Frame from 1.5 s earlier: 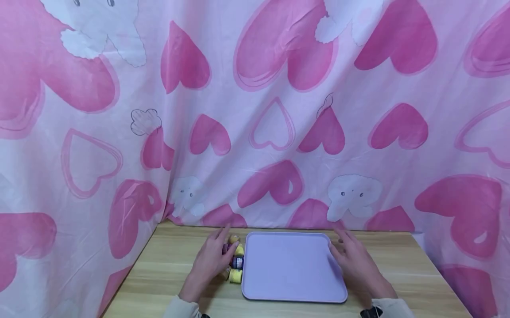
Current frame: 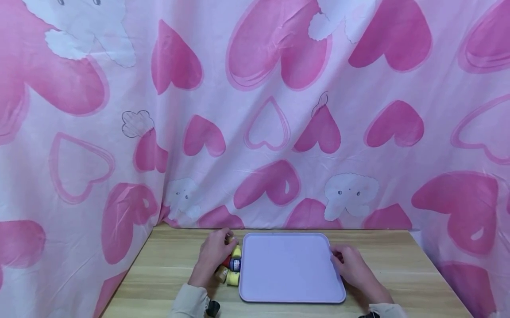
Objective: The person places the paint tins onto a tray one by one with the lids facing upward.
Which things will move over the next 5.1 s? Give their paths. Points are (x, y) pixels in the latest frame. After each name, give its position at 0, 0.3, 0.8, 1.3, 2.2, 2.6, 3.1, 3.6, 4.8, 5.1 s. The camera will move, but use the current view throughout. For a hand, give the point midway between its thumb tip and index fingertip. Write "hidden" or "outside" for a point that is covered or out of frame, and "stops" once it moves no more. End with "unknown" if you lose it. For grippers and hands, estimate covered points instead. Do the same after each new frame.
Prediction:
ochre-lidded paint tin: (231, 239) (232, 239) (233, 238) (233, 238) (246, 236) stops
left hand: (234, 241) (234, 240) (237, 240) (239, 239) (250, 239) (254, 241) (250, 240) (237, 242) (241, 251) (240, 247)

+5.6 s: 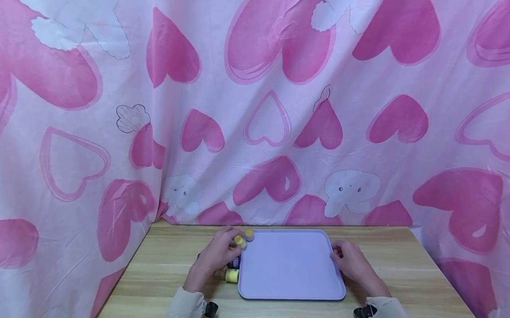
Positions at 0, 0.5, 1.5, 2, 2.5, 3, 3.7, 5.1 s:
yellow paint tin: (239, 241) (244, 240) (258, 234) stops
left hand: (243, 244) (251, 243) (264, 238) (263, 236) (264, 235) (248, 242) (230, 249) (231, 250)

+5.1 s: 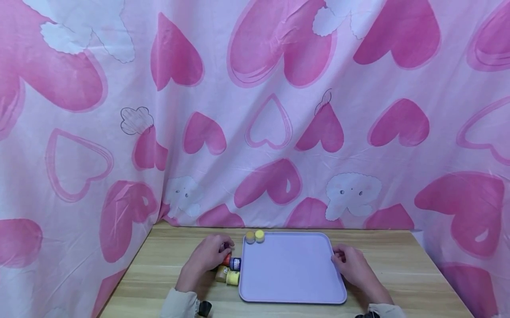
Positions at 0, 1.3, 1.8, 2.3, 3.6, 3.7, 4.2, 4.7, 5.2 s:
purple paint tin: (224, 247) (235, 237) (243, 233) (251, 231) (265, 229) (266, 229) (269, 233) stops
left hand: (232, 252) (239, 238) (246, 235) (255, 232) (269, 230) stops

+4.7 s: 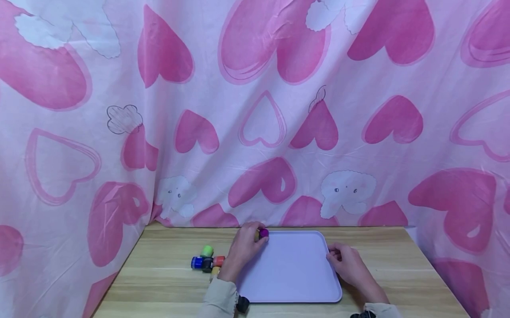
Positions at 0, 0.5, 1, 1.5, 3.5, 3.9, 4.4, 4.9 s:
left hand: (267, 235) (265, 233) (257, 231) (246, 236) (209, 251) (210, 251) (211, 250) (209, 246)

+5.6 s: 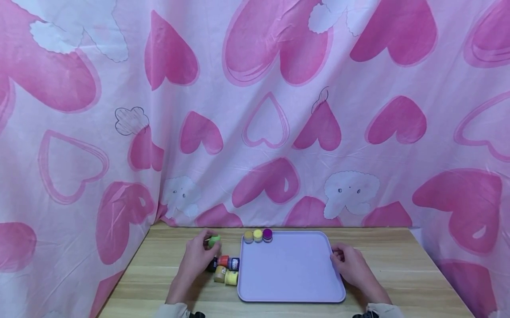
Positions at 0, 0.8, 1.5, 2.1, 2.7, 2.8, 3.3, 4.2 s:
light green paint tin: (214, 241) (229, 239) (246, 232) (258, 229) (266, 226) (267, 225) (274, 225) (277, 233)
left hand: (218, 241) (231, 237) (247, 228) (260, 229) (268, 226) (269, 225) (277, 226) (281, 235)

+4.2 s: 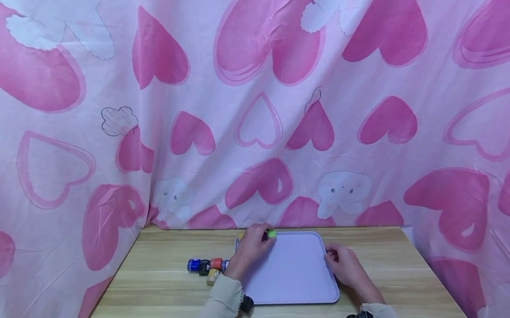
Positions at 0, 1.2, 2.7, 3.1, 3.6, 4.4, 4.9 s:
left hand: (274, 236) (264, 235) (226, 247) (223, 258) (226, 268) (229, 269) (232, 265)

